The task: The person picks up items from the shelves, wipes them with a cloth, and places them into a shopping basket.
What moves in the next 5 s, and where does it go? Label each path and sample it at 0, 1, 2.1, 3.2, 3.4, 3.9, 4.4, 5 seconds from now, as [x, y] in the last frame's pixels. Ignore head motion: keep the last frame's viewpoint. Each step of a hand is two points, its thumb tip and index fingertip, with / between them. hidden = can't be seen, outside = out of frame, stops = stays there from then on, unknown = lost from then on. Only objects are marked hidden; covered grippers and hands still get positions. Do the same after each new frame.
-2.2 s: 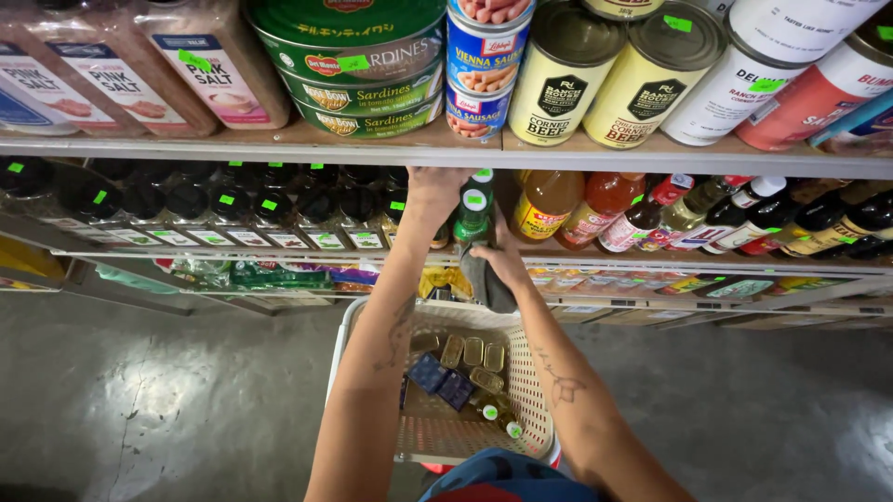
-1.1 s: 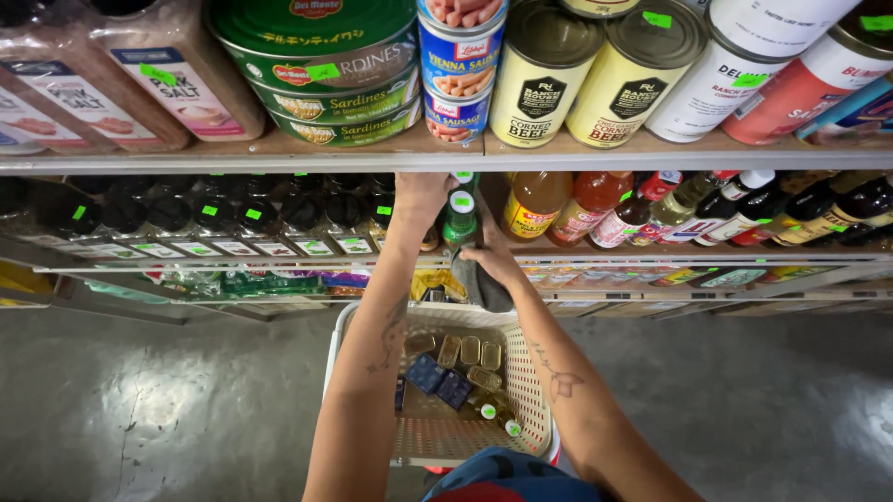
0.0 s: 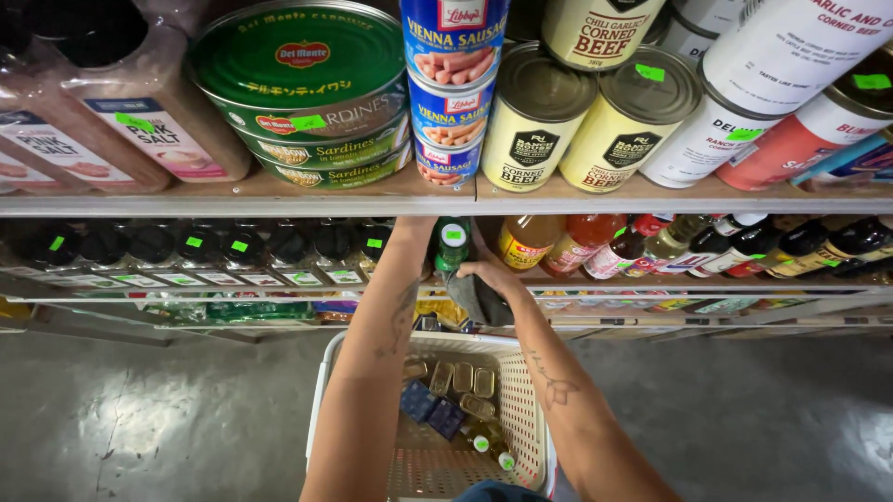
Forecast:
gray cloth: [477, 298] [475, 319] [478, 317] [477, 323] [478, 324] [471, 316] [474, 315] [515, 346]
left hand: [434, 229]/[415, 206] [442, 222]/[421, 203] [437, 223]/[425, 211] [454, 231]/[446, 210] [463, 244]/[451, 213] [469, 258]/[457, 234] [474, 255]/[459, 227] [523, 308]/[514, 285]
right hand: [449, 272]/[466, 220] [460, 277]/[478, 254] [460, 282]/[474, 239] [458, 284]/[472, 235] [458, 283]/[472, 234] [446, 281]/[468, 253] [460, 281]/[477, 260] [515, 300]/[511, 268]

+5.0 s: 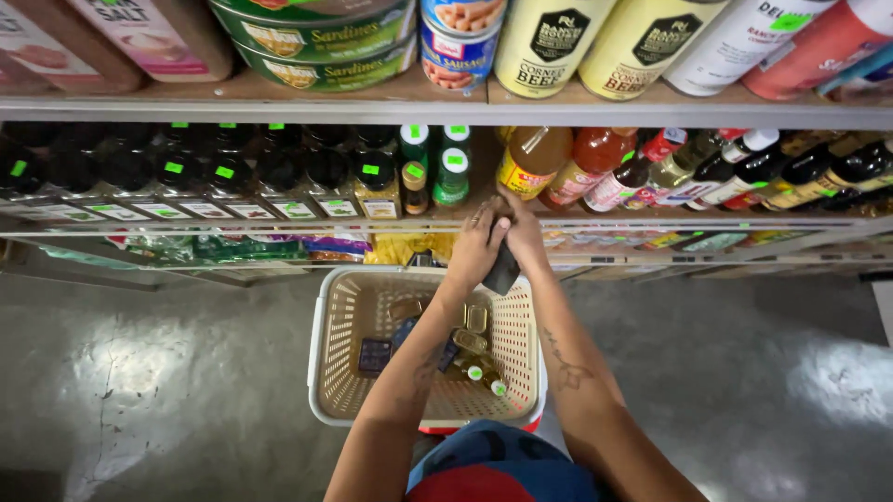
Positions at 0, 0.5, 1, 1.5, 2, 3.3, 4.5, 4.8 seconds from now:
gray cloth: [500, 265] [502, 370] [481, 406] [548, 369] [508, 301] [535, 268] [496, 351] [503, 344]
yellow oil bottle with white cap: [465, 364] [457, 372] [452, 378] [480, 341] [505, 300] [533, 375] [480, 335] [458, 309]
left hand: [509, 224]/[500, 203] [488, 345]/[487, 335] [447, 380]/[445, 387] [486, 360]/[467, 332] [512, 319]/[503, 304] [500, 305]/[523, 319] [429, 247]/[442, 220] [376, 251]/[432, 242]
right hand: [501, 221]/[497, 189] [495, 335]/[498, 332] [475, 372]/[475, 369] [514, 337]/[509, 317] [532, 314]/[543, 291] [513, 289]/[526, 255] [507, 345]/[501, 263] [538, 301]/[517, 290]

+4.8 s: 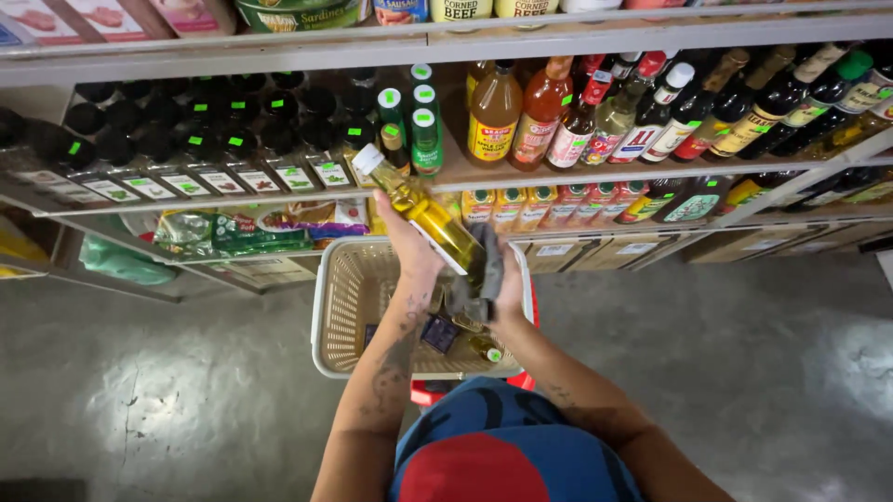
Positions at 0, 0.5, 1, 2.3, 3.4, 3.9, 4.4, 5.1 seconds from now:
gray cloth: [479, 276] [475, 197] [476, 268] [487, 194] [463, 267] [472, 258] [501, 258] [486, 206]
yellow oil bottle with white cap: [428, 220] [469, 253] [449, 198] [476, 239] [432, 230] [411, 235] [453, 214] [479, 223]
left hand: [367, 190]/[414, 185] [448, 194]/[453, 182] [459, 194]/[447, 181] [450, 204]/[480, 216] [421, 172]/[427, 193] [344, 192]/[366, 205] [445, 218]/[417, 163] [459, 241]/[457, 212]
right hand: [506, 237]/[489, 230] [475, 177]/[476, 149] [479, 237]/[487, 215] [458, 192]/[495, 173] [456, 268]/[471, 237] [459, 259]/[468, 227] [510, 219]/[479, 228] [468, 184]/[502, 152]

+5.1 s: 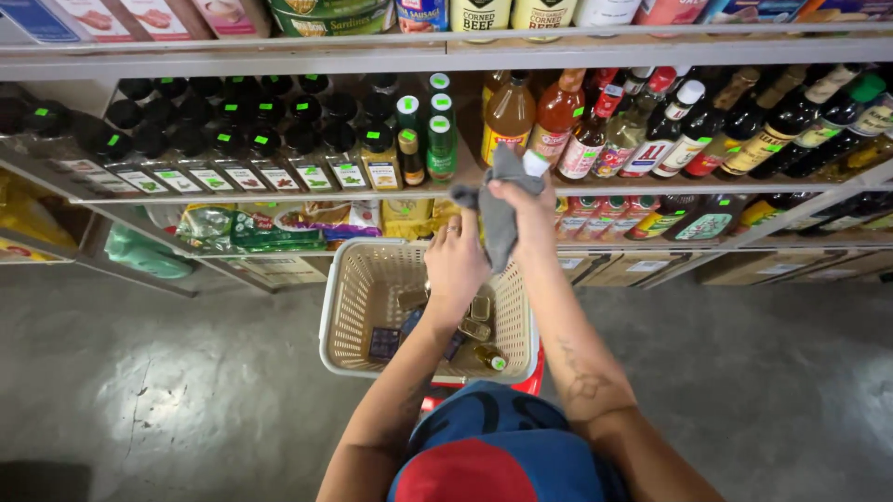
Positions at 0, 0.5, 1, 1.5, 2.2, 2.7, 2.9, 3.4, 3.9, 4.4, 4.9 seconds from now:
gray cloth: [498, 206] [469, 247] [489, 247] [516, 249] [514, 303] [479, 244] [499, 211] [492, 185] [519, 241] [502, 185] [485, 162]
yellow oil bottle with white cap: [491, 223] [455, 196] [481, 233] [503, 249] [490, 269] [484, 240] [497, 238] [485, 242] [468, 215] [470, 163] [471, 141]
left hand: [471, 241]/[470, 212] [434, 190]/[472, 209] [471, 208]/[467, 208] [494, 227]/[486, 225] [468, 268]/[477, 248] [475, 246]/[471, 235] [486, 232]/[475, 217] [476, 199]/[488, 212] [484, 234]/[453, 208] [478, 194]/[444, 163] [482, 198]/[463, 174]
right hand: [482, 184]/[517, 156] [443, 241]/[472, 202] [497, 221]/[525, 199] [531, 227]/[521, 215] [515, 273]/[495, 269] [485, 231]/[500, 200] [495, 180]/[496, 179] [485, 157]/[498, 156] [489, 224]/[497, 190] [476, 160]/[503, 154] [467, 133]/[489, 133]

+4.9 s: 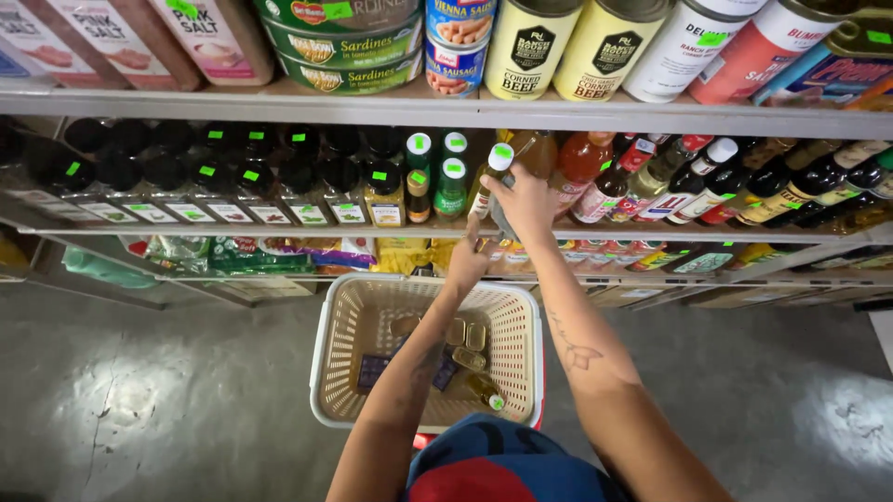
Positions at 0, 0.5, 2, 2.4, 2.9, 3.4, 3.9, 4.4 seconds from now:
gray cloth: [502, 212] [504, 213] [492, 268] [494, 266] [493, 268] [497, 206] [481, 168] [479, 163]
yellow oil bottle with white cap: [487, 188] [488, 176] [480, 167] [480, 164] [479, 166] [482, 146] [478, 147] hidden
left hand: [495, 244]/[472, 216] [496, 235]/[469, 206] [490, 198]/[476, 195] [490, 195]/[477, 192] [490, 192]/[476, 190] [491, 177]/[488, 172] [453, 125]/[451, 128] [446, 129]/[454, 138]
right hand: [484, 182]/[506, 179] [490, 178]/[510, 162] [476, 227]/[480, 207] [474, 222]/[483, 207] [479, 228]/[482, 223] [497, 183]/[505, 167] [475, 121]/[493, 114] [476, 117]/[495, 104]

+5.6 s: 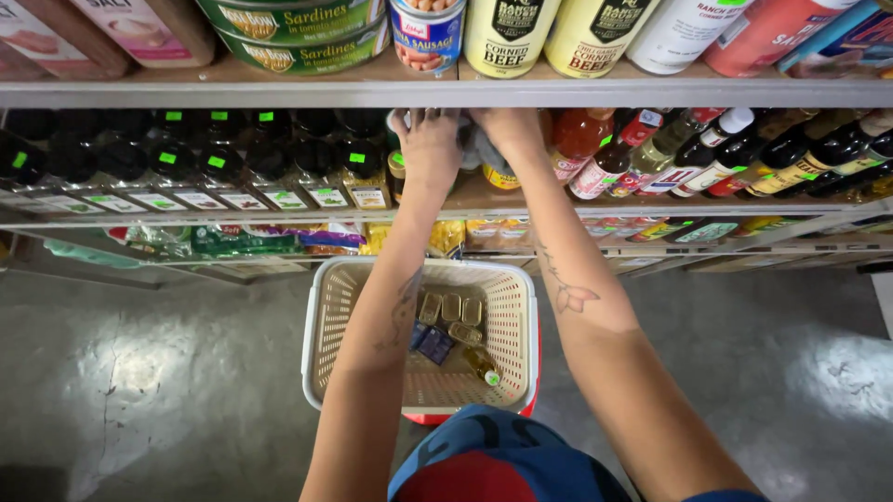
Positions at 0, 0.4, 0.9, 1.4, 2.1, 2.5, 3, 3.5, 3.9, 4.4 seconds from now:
gray cloth: [481, 148] [475, 277] [511, 371] [507, 368] [497, 326] [495, 310] [534, 297] [490, 261] [460, 299] [490, 317]
yellow oil bottle with white cap: [480, 363] [480, 363] [474, 350] [468, 355] [467, 334] [497, 289] [515, 336] [477, 328] [481, 274] [457, 288]
left hand: [450, 138]/[453, 107] [450, 260]/[457, 249] [464, 374]/[460, 370] [452, 360]/[453, 358] [473, 354]/[454, 326] [504, 324]/[474, 301] [505, 321]/[517, 327] [452, 280]/[479, 295] [452, 272]/[454, 258] [435, 243]/[429, 222]
right hand: [476, 98]/[497, 63] [464, 251]/[468, 240] [481, 363]/[484, 359] [484, 366]/[479, 354] [493, 320]/[479, 300] [520, 280]/[529, 260] [521, 289]/[511, 224] [478, 221]/[482, 224] [455, 287]/[506, 233] [466, 344]/[483, 272]

